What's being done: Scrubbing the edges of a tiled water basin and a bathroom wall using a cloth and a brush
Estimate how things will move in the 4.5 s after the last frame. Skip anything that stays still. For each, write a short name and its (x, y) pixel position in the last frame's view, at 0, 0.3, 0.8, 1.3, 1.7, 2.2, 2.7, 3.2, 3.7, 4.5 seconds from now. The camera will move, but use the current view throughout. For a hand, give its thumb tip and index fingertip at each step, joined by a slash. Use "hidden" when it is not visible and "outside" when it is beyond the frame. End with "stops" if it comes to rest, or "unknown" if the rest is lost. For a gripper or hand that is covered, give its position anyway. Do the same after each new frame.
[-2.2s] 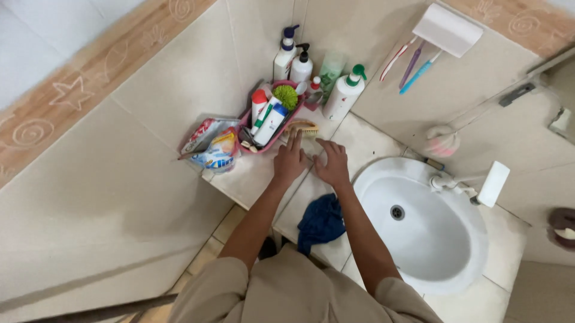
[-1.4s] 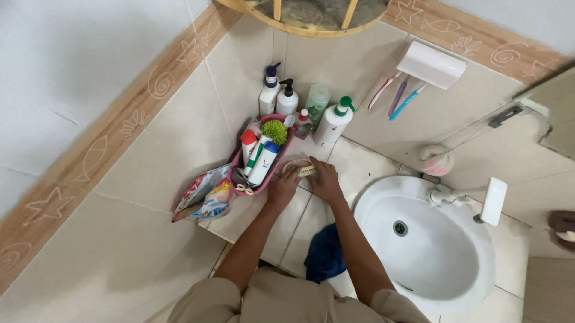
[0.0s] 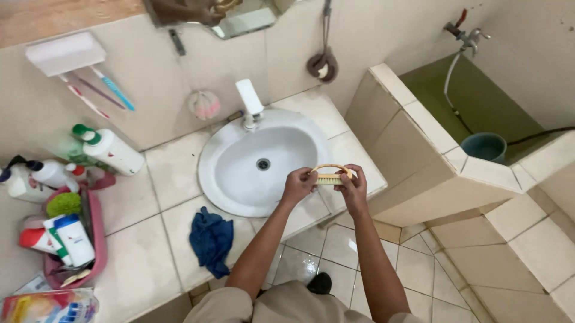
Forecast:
scrub brush with orange loop handle: (330, 176) (386, 186) (450, 199) (534, 212) (568, 196) (562, 167) (564, 152) (568, 148) (567, 144) (568, 150)
left hand: (317, 173)/(318, 174) (372, 180)/(371, 182) (443, 183)/(437, 187) (530, 197)/(526, 201) outside/(572, 180) (561, 160)/outside (569, 151)/(574, 152) (559, 142)/(565, 144) outside/(552, 142) (564, 146)/(562, 144)
right hand: (342, 173)/(346, 166) (400, 186)/(403, 179) (466, 203)/(473, 201) (547, 216)/(552, 211) (564, 201)/(561, 204) (558, 167)/(558, 172) (562, 150)/(558, 153) (565, 152)/(569, 156) stops

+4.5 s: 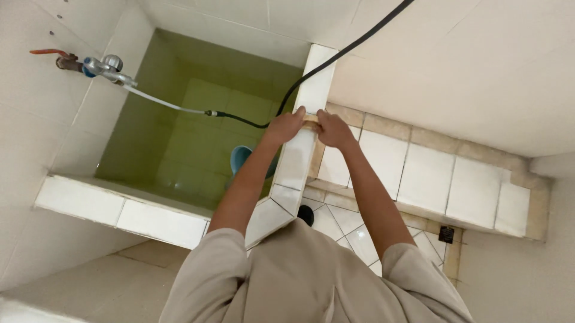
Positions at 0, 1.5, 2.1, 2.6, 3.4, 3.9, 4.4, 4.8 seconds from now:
scrub brush with orange loop handle: (311, 120) (314, 123) (317, 109) (315, 107) (319, 114) (310, 151) (310, 121) (312, 133)
left hand: (304, 122)/(302, 116) (308, 116)/(308, 120) (319, 94)/(311, 112) (312, 99)/(308, 111) (316, 114)/(314, 104) (304, 150)/(306, 140) (303, 130)/(306, 119) (310, 119)/(308, 133)
right hand: (313, 126)/(318, 121) (315, 133)/(321, 129) (318, 117)/(324, 114) (320, 120)/(323, 111) (319, 123)/(325, 119) (310, 156)/(319, 154) (312, 133)/(318, 129) (311, 137)/(320, 136)

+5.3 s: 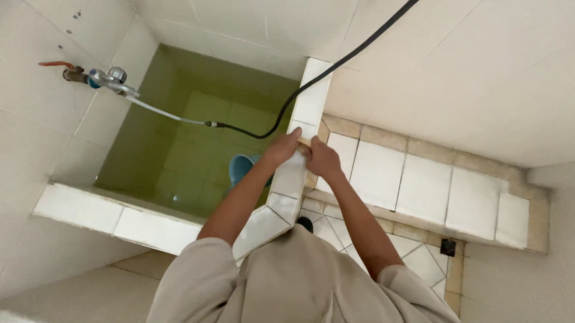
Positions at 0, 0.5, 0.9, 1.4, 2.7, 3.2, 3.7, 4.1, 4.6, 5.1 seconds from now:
scrub brush with orange loop handle: (305, 144) (312, 117) (302, 145) (303, 144) (306, 119) (306, 114) (307, 137) (304, 146) (306, 128) (306, 126)
left hand: (299, 141)/(300, 137) (311, 100)/(308, 119) (301, 130)/(298, 149) (296, 146)/(298, 140) (304, 123)/(300, 116) (308, 120)/(300, 111) (299, 140)/(298, 126) (307, 149)/(302, 141) (305, 132)/(300, 127) (305, 133)/(298, 126)
right hand: (307, 154)/(312, 150) (313, 127)/(319, 122) (308, 156)/(311, 149) (305, 153)/(310, 149) (307, 128)/(312, 122) (310, 128)/(312, 117) (310, 145)/(314, 139) (308, 157)/(312, 151) (311, 142)/(313, 133) (312, 140)/(313, 131)

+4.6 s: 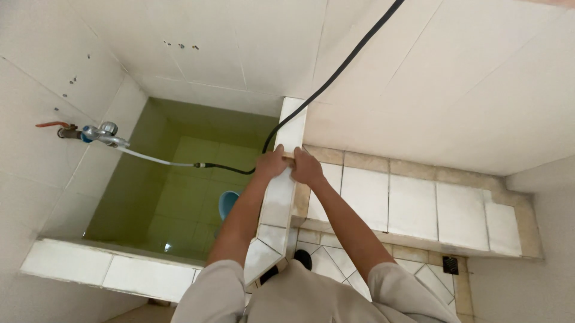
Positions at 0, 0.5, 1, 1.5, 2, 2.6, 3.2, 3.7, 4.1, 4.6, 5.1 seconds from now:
scrub brush with orange loop handle: (288, 157) (289, 155) (280, 157) (280, 170) (284, 166) (287, 161) (286, 156) (284, 154) (287, 165) (288, 173) (287, 160)
left hand: (289, 161)/(283, 157) (288, 161)/(282, 156) (274, 161)/(271, 149) (276, 176)/(272, 171) (279, 171)/(277, 161) (279, 166)/(280, 156) (279, 164)/(279, 158) (277, 158)/(276, 153) (277, 165)/(279, 155) (279, 178)/(282, 164) (282, 161)/(281, 155)
right hand: (294, 169)/(295, 160) (296, 167)/(296, 159) (287, 163)/(286, 155) (281, 175)/(288, 171) (285, 172)/(291, 167) (287, 168)/(293, 164) (284, 168)/(291, 164) (287, 164)/(290, 157) (288, 170)/(293, 163) (290, 180)/(296, 175) (290, 169)/(293, 161)

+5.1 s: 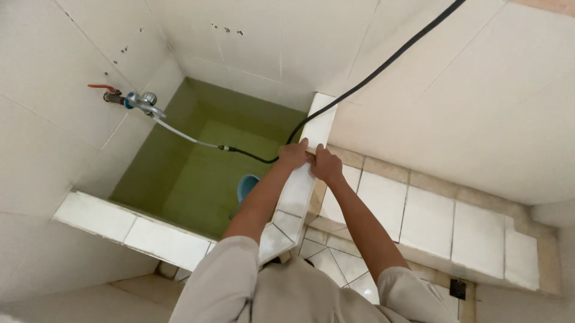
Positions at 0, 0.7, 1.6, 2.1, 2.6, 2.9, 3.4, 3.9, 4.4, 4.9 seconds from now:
scrub brush with orange loop handle: (311, 152) (313, 188) (305, 193) (296, 205) (293, 210) (289, 230) (295, 238) (288, 250) (268, 259) (243, 257)
left hand: (306, 152)/(305, 146) (307, 187)/(305, 180) (299, 193)/(297, 187) (290, 204)/(288, 199) (283, 210)/(282, 204) (281, 223)/(280, 216) (289, 236)/(286, 229) (286, 249)/(280, 239) (263, 257)/(261, 248) (239, 257)/(236, 249)
right hand: (313, 161)/(317, 154) (309, 197)/(320, 196) (305, 203)/(312, 198) (297, 220)/(302, 212) (292, 223)/(297, 216) (289, 238)/(295, 230) (291, 248)/(303, 241) (286, 260)/(298, 251) (267, 273)/(275, 265) (239, 271)/(250, 262)

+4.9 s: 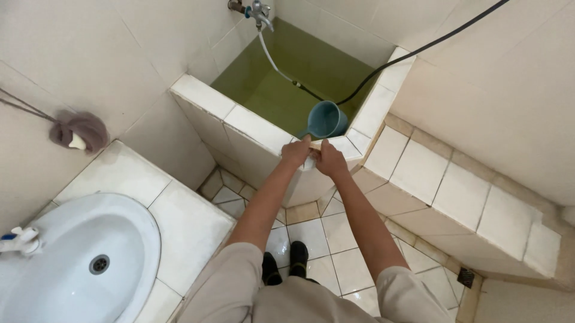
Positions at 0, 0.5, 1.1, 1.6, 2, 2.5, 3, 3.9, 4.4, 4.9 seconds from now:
scrub brush with orange loop handle: (315, 147) (300, 146) (286, 144) (274, 140) (266, 144) (244, 133) (232, 128) (219, 115) (214, 118) (203, 111)
left hand: (309, 149)/(308, 144) (296, 149)/(293, 145) (281, 149)/(279, 142) (269, 142)/(267, 135) (259, 145)/(256, 139) (235, 123)/(242, 138) (221, 119)/(224, 131) (206, 106)/(215, 121) (202, 108)/(208, 121) (186, 94)/(202, 120)
right hand: (313, 153)/(322, 150) (303, 153)/(310, 149) (289, 151)/(294, 145) (275, 147)/(282, 141) (267, 147)/(273, 141) (250, 139)/(253, 133) (234, 133)/(241, 128) (223, 122)/(229, 117) (218, 122)/(225, 118) (211, 116)/(214, 111)

